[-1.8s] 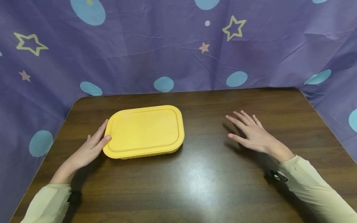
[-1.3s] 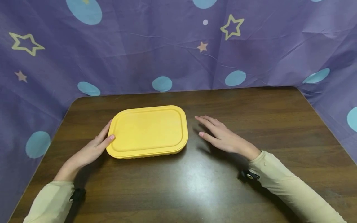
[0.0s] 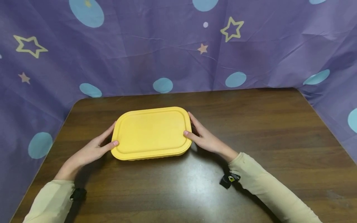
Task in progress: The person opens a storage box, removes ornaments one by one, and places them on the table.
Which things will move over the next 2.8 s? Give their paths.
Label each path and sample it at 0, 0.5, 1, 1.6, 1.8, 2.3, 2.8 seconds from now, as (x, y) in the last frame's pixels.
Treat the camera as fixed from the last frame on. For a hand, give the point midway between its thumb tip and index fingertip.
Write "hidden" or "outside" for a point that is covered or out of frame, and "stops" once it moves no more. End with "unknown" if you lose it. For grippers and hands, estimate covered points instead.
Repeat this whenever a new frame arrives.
yellow box lid: (152, 132) (152, 130) (154, 129) (157, 113) (157, 109) (156, 95) (159, 92)
left hand: (114, 132) (110, 133) (109, 130) (113, 115) (115, 110) (118, 98) (122, 94)
right hand: (182, 121) (185, 122) (188, 122) (191, 108) (190, 104) (186, 94) (187, 90)

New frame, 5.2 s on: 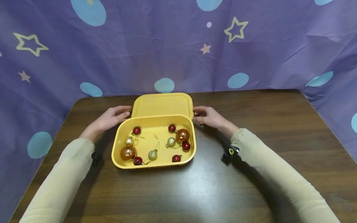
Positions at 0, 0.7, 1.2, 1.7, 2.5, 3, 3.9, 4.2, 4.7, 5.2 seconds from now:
large copper ball ornament: (182, 136) (182, 136) (182, 136) (182, 136) (181, 138) (169, 148) (184, 128) (195, 121) (205, 115) (206, 116)
left hand: (126, 111) (120, 133) (120, 141) (123, 139) unknown
right hand: (189, 115) (194, 131) (193, 128) (185, 127) (169, 137) (162, 150) (178, 128) (189, 120) (198, 115) (201, 116)

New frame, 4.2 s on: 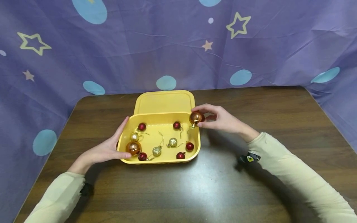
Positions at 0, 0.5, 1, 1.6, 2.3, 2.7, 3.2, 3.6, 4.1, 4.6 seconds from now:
large copper ball ornament: (197, 118) (206, 112) (208, 114) (206, 115) (203, 116) stops
right hand: (191, 118) (200, 112) (203, 114) (202, 115) (200, 117) (200, 115) (196, 114) (192, 117) (191, 120) (181, 130)

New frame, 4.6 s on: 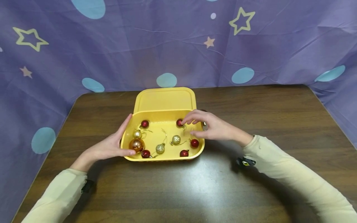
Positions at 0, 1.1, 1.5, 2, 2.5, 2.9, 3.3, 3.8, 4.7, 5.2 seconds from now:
small gold glitter ornament: (176, 139) (176, 140) (171, 143) (167, 139) (171, 130) (181, 121) (193, 114) (208, 113) (212, 116) (210, 117)
right hand: (182, 129) (167, 139) (165, 144) (162, 140) (167, 131) (176, 119) (189, 114) (204, 114) (208, 116) (207, 116)

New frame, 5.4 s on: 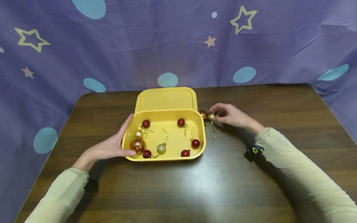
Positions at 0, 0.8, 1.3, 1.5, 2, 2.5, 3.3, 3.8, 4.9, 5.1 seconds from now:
small red ball ornament: (185, 154) (185, 154) (185, 154) (185, 154) (185, 154) (185, 154) (185, 153) (188, 153) (176, 137) (179, 132)
right hand: (208, 116) (208, 111) (197, 116) (193, 120) (182, 135) (177, 147) (173, 154) (178, 153) (169, 138) (172, 134)

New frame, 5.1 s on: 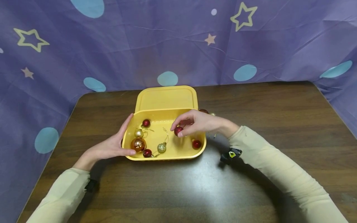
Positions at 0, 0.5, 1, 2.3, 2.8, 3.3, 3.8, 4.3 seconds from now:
small red ball ornament: (178, 131) (193, 117) (207, 113) (220, 114) stops
right hand: (172, 134) (186, 117) (200, 113) (213, 113) (214, 115) (214, 114) (215, 113) (213, 106)

